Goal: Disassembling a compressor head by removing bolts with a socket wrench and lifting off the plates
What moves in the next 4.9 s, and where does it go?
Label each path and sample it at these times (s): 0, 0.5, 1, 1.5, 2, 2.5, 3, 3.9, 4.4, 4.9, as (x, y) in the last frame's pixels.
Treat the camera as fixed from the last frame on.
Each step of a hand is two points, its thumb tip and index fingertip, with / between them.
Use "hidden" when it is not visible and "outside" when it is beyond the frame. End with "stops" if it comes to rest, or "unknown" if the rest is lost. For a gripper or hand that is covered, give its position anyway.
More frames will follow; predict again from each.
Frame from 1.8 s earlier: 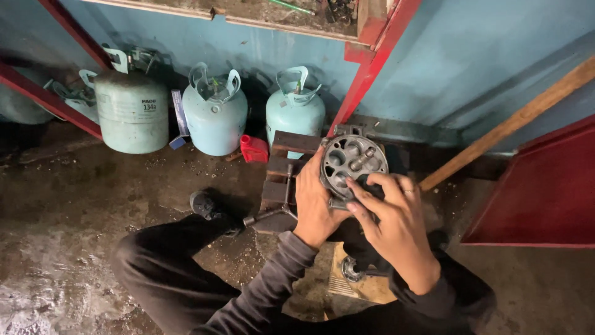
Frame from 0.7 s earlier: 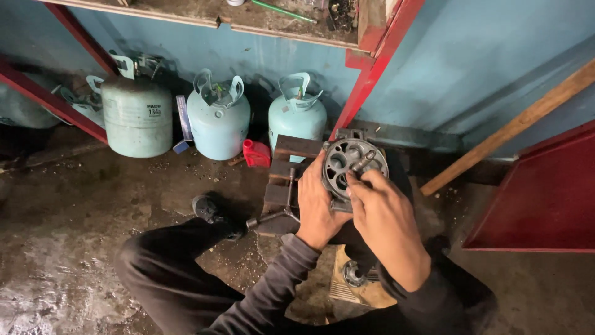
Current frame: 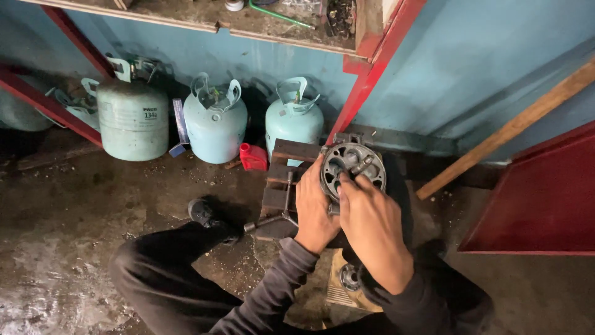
left hand: (351, 196)/(321, 156) (363, 207)/(321, 155) (365, 210)/(321, 157) (339, 187)/(319, 154) (367, 208)/(320, 152) (365, 209)/(318, 153) (367, 207)/(320, 153) stops
right hand: (343, 192)/(340, 179) (373, 215)/(362, 203) (356, 215)/(351, 206) (322, 191)/(322, 184) (379, 194)/(374, 184) (352, 156)/(342, 151) (353, 159)/(339, 158) (364, 148)/(360, 146) (367, 155)/(362, 148) (374, 152)/(369, 146)

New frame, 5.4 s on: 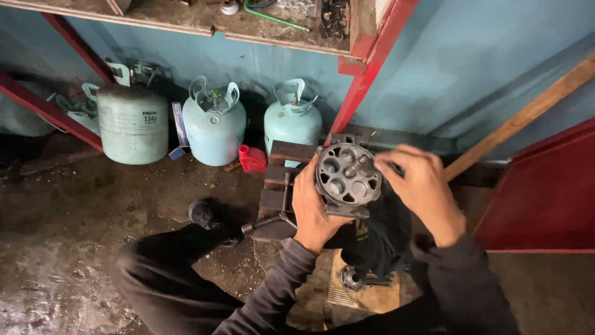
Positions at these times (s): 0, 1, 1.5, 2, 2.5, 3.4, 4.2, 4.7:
right hand: (376, 166)/(374, 162) (377, 197)/(370, 194) (361, 203)/(355, 201) (355, 207)/(351, 198) (343, 205)/(338, 203) (336, 152)/(335, 147) (345, 144)/(342, 141) (347, 143)/(345, 139)

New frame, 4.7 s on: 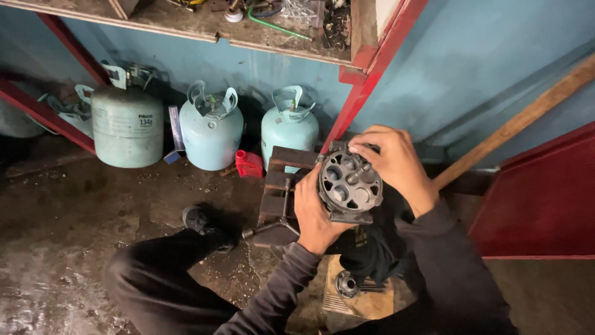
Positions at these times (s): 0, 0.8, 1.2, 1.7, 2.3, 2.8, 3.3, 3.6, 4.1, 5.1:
left hand: (372, 220)/(322, 163) (371, 221)/(322, 164) (373, 218)/(323, 166) (371, 219)/(323, 168) (367, 217)/(316, 170) (400, 288)/(398, 274) (415, 292)/(421, 281) (360, 298)/(362, 289) (351, 281)/(351, 276) (344, 274)/(341, 267)
right hand: (351, 150)/(349, 146) (382, 200)/(380, 195) (370, 215)/(366, 210) (357, 216)/(353, 211) (385, 205)/(385, 196) (417, 225)/(415, 213) (470, 252)/(460, 261) (434, 261)/(432, 264) (373, 277)/(373, 280) (358, 254)/(360, 253)

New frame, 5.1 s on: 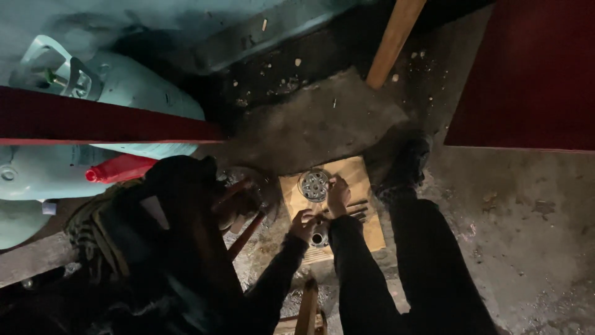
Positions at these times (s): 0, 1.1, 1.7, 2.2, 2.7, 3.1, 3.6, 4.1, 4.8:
dark rag with yellow pattern: (139, 233) (139, 233) (139, 233) (209, 258) (197, 302) (174, 275) (186, 275) (202, 292) (194, 300)
thin black O-ring: (340, 184) (304, 240) hidden hidden hidden hidden hidden hidden hidden
left hand: (317, 217)/(313, 208) (320, 254)/(317, 240) outside outside outside outside outside outside outside
right hand: (328, 182)/(330, 181) (358, 189)/(360, 188) outside outside outside outside outside outside outside

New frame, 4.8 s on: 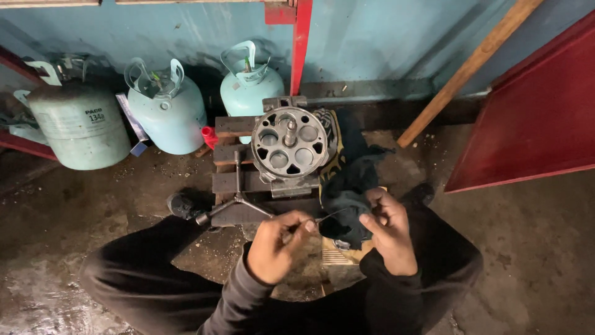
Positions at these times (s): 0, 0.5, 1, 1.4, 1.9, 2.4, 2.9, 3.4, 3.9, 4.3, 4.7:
thin black O-ring: (331, 225) (337, 228) (329, 226) (340, 226) (332, 228) (342, 230) (333, 233) (343, 237) (333, 241) (338, 236) (330, 233)
left hand: (310, 225)/(315, 226) (334, 212)/(325, 211) (309, 212)/(304, 216) (335, 217)/(332, 212) (319, 219)/(315, 215) (336, 219)/(332, 217) (313, 224)/(318, 220) (336, 225)/(326, 227) (308, 229)/(310, 219) (331, 226)/(323, 226) (311, 223)/(305, 229)
right hand: (361, 219)/(361, 204) (349, 223)/(348, 206) (360, 224)/(360, 208) (355, 223)/(352, 207) (360, 223)/(360, 204) (356, 226)/(354, 211) (368, 229)/(368, 213) (358, 234)/(356, 220) (367, 232)/(365, 218) (356, 232)/(353, 219) (364, 234)/(363, 220)

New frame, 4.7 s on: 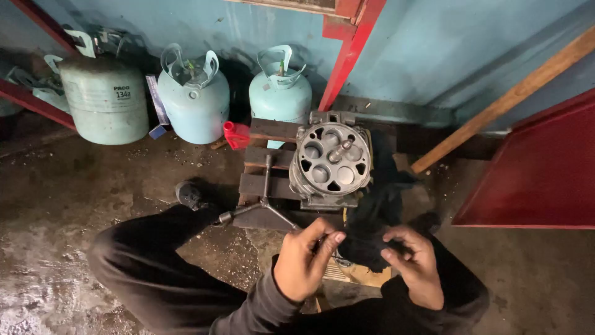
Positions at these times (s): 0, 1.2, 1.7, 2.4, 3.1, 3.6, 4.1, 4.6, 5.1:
dark rag with yellow pattern: (377, 209) (378, 211) (382, 199) (378, 207) (376, 207) (374, 197) (380, 197) stops
thin black O-ring: (353, 249) (355, 253) (364, 253) (359, 250) (348, 248) (332, 244) (345, 253) (344, 258) (357, 251)
left hand: (342, 239)/(336, 244) (342, 246)/(334, 252) (359, 247)/(349, 251) (347, 248)/(351, 242) (336, 231)/(339, 240) (321, 225)/(326, 235) (334, 247)/(335, 242) (336, 255)/(337, 250) (330, 257)/(330, 255)
right hand: (383, 255)/(384, 241) (384, 257)/(384, 243) (374, 253)/(372, 239) (378, 250)/(376, 236) (384, 239)/(382, 223) (366, 206)/(370, 191) (358, 252)/(358, 239) (354, 244)/(352, 240) (379, 230)/(373, 229)

